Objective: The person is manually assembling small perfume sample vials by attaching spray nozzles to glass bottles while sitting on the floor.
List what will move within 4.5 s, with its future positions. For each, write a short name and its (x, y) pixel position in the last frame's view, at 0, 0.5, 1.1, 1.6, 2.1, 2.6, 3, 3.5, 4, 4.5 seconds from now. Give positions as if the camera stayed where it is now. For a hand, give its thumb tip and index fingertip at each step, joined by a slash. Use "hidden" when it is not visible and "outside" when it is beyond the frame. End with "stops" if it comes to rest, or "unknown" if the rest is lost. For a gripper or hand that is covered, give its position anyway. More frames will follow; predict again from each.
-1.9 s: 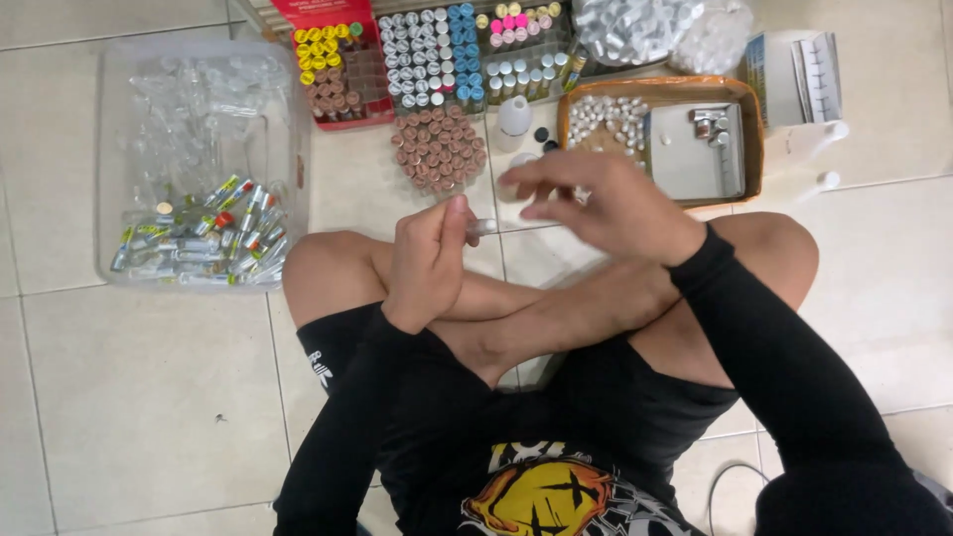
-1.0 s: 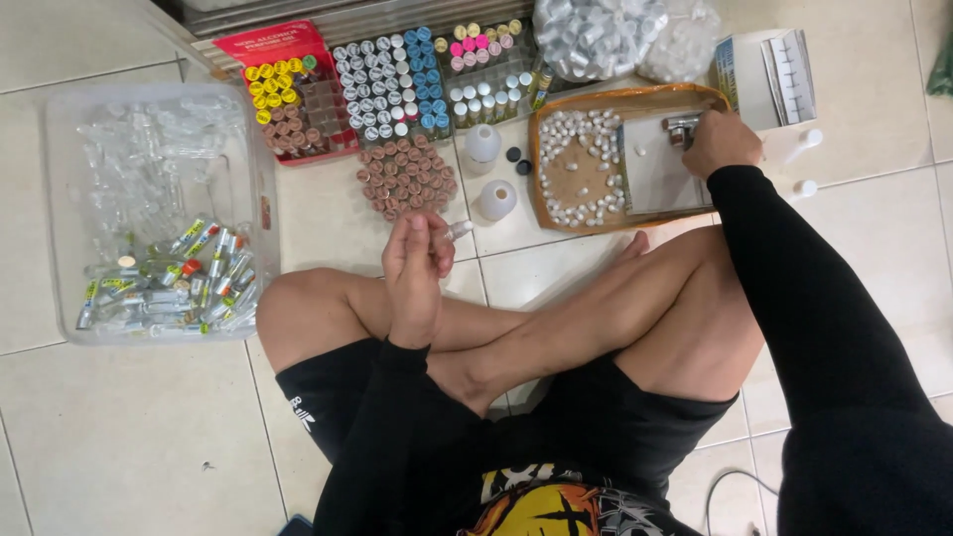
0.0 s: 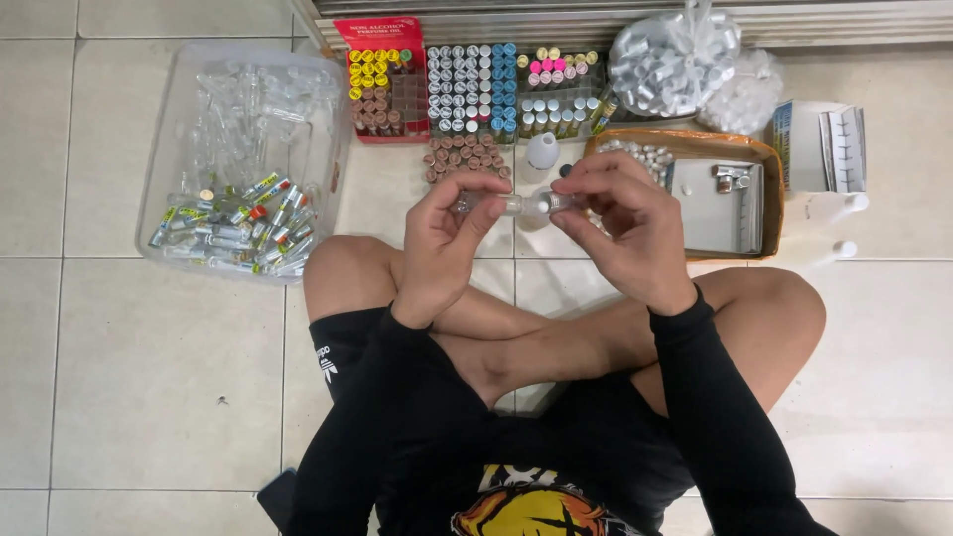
small clear glass vial: (484, 204) (502, 219) (490, 222) (490, 236) (496, 243) (493, 228) (508, 232) (537, 243) (528, 260) (516, 259)
silver metal cap: (563, 201) (559, 217) (551, 217) (552, 230) (553, 234) (544, 225) (559, 233) (566, 238) (553, 255) (545, 244)
left hand: (501, 199)/(505, 181) (526, 220)/(524, 201) (514, 225)/(512, 207) (512, 240)/(510, 223) (522, 250)/(517, 233) (518, 239)/(510, 217) (526, 245)/(523, 215) (528, 243)/(544, 235) (529, 217)/(541, 258) (490, 239)/(521, 249)
right hand: (551, 213)/(555, 183) (563, 220)/(555, 202) (550, 234)/(551, 192) (590, 230)/(551, 246) (577, 240)/(543, 212) (547, 232)/(540, 202) (541, 234)/(541, 220) (591, 194)/(574, 248) (569, 210)/(556, 274) (540, 243)/(537, 242)

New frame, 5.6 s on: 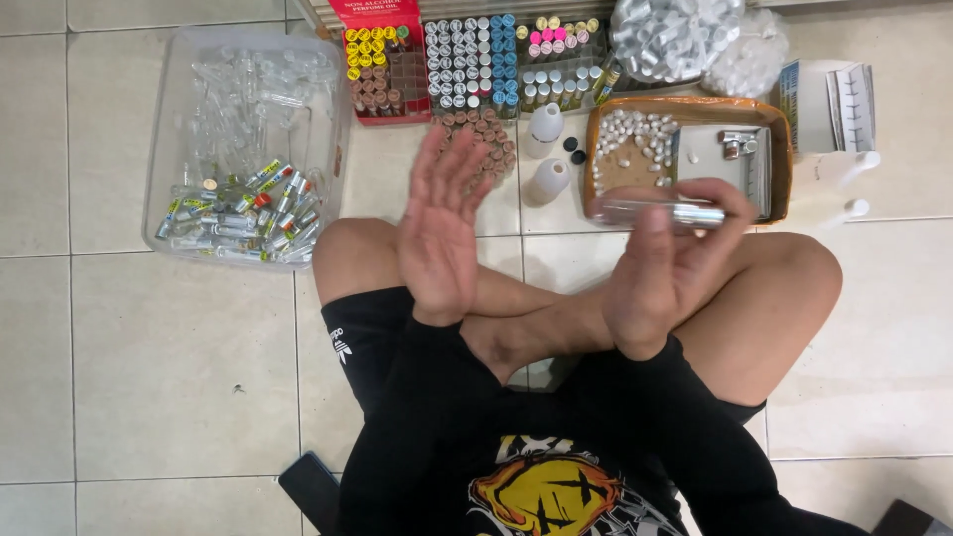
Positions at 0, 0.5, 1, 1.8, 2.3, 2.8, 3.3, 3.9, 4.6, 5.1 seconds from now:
small clear glass vial: (631, 211) (521, 238) (535, 243) (685, 208) (533, 243) (650, 193) (527, 238) (572, 231) (507, 263) (597, 232)
silver metal cap: (697, 216) (573, 231) (587, 232) (758, 220) (576, 240) (707, 200) (565, 240) (622, 238) (550, 264) (660, 228)
left hand: (422, 200)/(441, 131) (417, 188)/(397, 117) (432, 205)/(398, 122) (421, 188)/(402, 107) (498, 191)/(466, 106) (431, 182)/(396, 104) (498, 191)/(453, 105) (454, 196)/(433, 110) (457, 212)/(455, 116) (448, 215)/(460, 122)
right hand: (636, 219)/(669, 194) (581, 234)/(610, 207) (555, 243)/(571, 206) (665, 219)/(701, 183) (540, 245)/(573, 199) (655, 203)/(682, 173) (531, 237)/(566, 202) (594, 240)/(645, 206) (556, 260)/(562, 232) (615, 237)/(625, 215)

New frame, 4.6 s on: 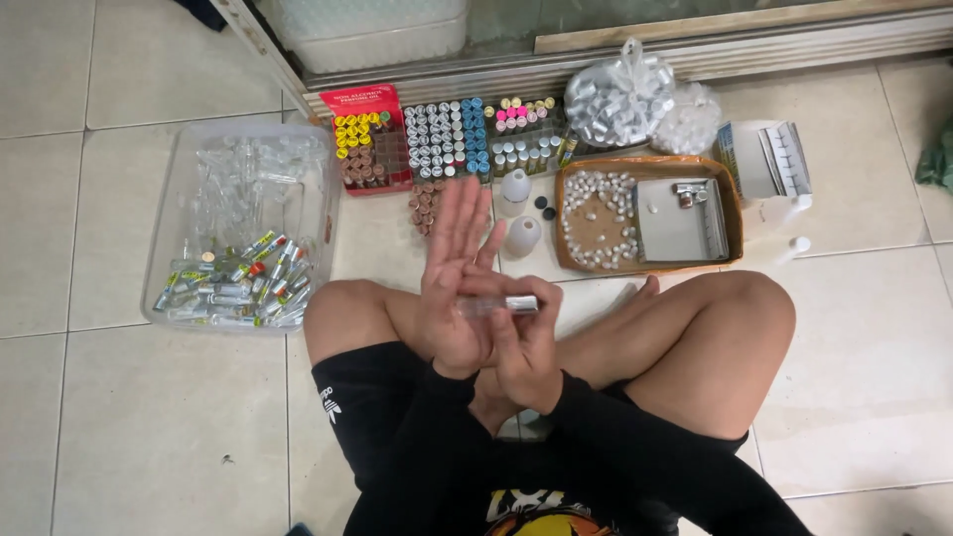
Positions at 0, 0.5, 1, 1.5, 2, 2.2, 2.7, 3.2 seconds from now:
small clear glass vial: (482, 305) (558, 271) (478, 304) (561, 283) (504, 288) (598, 268) (493, 294) (556, 259)
silver metal cap: (521, 304) (612, 264) (511, 300) (624, 284) (546, 286) (661, 276) (536, 292) (608, 260)
left hand: (429, 262)/(425, 181) (422, 265)/(431, 186) (430, 260)/(427, 172) (408, 271)/(415, 180) (464, 255)/(448, 156) (428, 251)/(409, 156) (434, 254)/(423, 163) (419, 235)/(394, 160)
right hand: (526, 300)/(529, 274) (573, 274)/(581, 255) (488, 306)/(506, 279) (535, 296)/(552, 266) (505, 295)/(530, 264) (574, 273)/(593, 253) (510, 289)/(535, 272) (575, 260)/(586, 226)

